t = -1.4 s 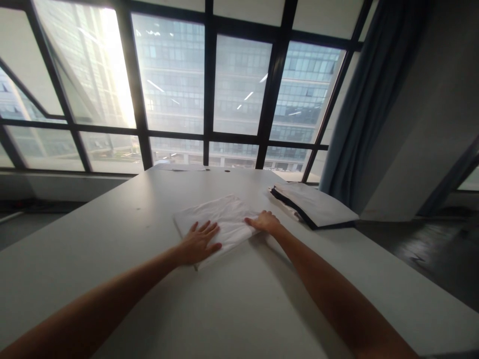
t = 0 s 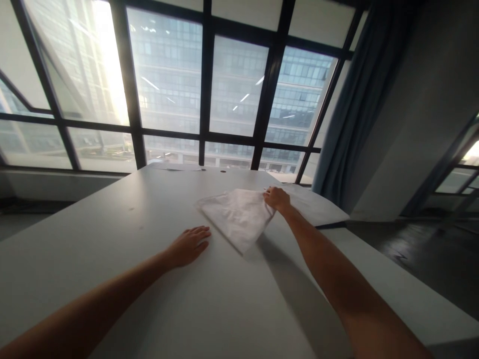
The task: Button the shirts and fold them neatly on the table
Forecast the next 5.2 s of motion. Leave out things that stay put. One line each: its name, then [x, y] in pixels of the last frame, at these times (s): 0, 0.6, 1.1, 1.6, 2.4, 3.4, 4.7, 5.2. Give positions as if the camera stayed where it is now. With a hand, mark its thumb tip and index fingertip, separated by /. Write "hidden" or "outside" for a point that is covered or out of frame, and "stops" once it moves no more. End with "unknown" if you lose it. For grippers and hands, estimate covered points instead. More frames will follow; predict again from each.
white button-up shirt: [239, 216] [280, 207] [308, 200] [308, 200] [308, 200] [308, 200] [300, 181] [222, 228]
left hand: [208, 242]/[212, 235] [207, 243]/[212, 235] [208, 242]/[212, 235] [207, 242]/[211, 234] [212, 218]/[207, 210] [212, 219]/[207, 211] [226, 229]/[221, 224] [194, 218]/[197, 212]

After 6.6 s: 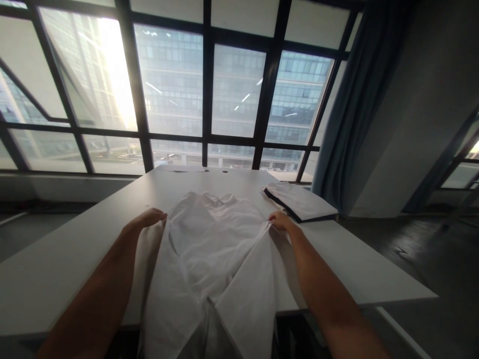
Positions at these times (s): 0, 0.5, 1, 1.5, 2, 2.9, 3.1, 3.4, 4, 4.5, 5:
white button-up shirt: [216, 261] [212, 266] [196, 252] [208, 258] [216, 252] [216, 237] [218, 231] [216, 229] [216, 251] [221, 243] [221, 242]
right hand: [269, 215]/[266, 215] [224, 247]/[227, 242] [289, 200]/[292, 198] [238, 235]/[238, 232] [219, 217]/[223, 214] [234, 194]/[232, 195] [235, 183]/[235, 185] [231, 183]/[228, 183] [213, 226]/[220, 226] [224, 212]/[224, 216] [222, 209]/[222, 213]

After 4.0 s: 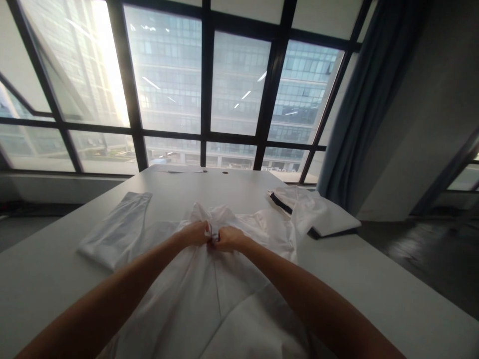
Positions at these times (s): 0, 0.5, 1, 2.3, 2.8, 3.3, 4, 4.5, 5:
white button-up shirt: [215, 279] [220, 268] [221, 267] [216, 266] [213, 268] [214, 291] stops
left hand: [207, 237]/[207, 231] [217, 229]/[219, 230] [220, 232]/[218, 234] [205, 221]/[205, 222] [210, 221]/[211, 219] [214, 243]/[217, 245] [219, 248]/[219, 246] [219, 247]/[217, 250] [221, 247]/[217, 252]
right hand: [211, 246]/[220, 245] [225, 226]/[224, 231] [222, 224]/[222, 228] [233, 222]/[232, 225] [218, 248]/[222, 252] [222, 243]/[219, 244] [225, 246]/[219, 245] [223, 246]/[221, 249] [224, 246]/[224, 251]

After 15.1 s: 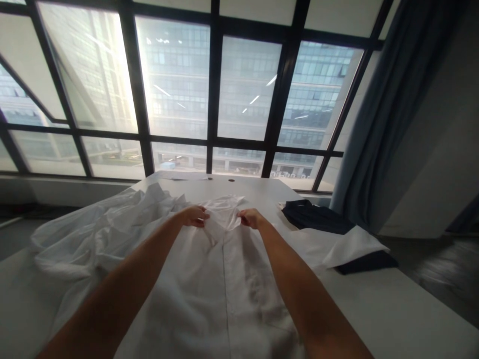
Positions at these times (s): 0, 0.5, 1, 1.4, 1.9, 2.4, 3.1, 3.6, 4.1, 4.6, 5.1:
second white button-up shirt: [223, 284] [224, 283] [223, 278] [229, 311] [235, 330] outside outside [249, 342] [245, 329] outside outside
left hand: [212, 217]/[209, 216] [208, 225]/[204, 220] [211, 208]/[209, 207] [223, 264]/[222, 250] [220, 251]/[220, 252] [231, 278]/[228, 277] [230, 276]/[230, 275] [221, 268]/[222, 266] [211, 263]/[209, 255] outside [231, 280]/[224, 290]
right hand: [237, 215]/[239, 214] [246, 222]/[244, 217] [236, 205]/[237, 205] [226, 253]/[233, 253] [221, 268]/[232, 262] [234, 274]/[233, 278] [237, 280]/[240, 283] [251, 260]/[250, 263] [235, 297]/[240, 296] [228, 303]/[244, 306] [234, 272]/[242, 283]

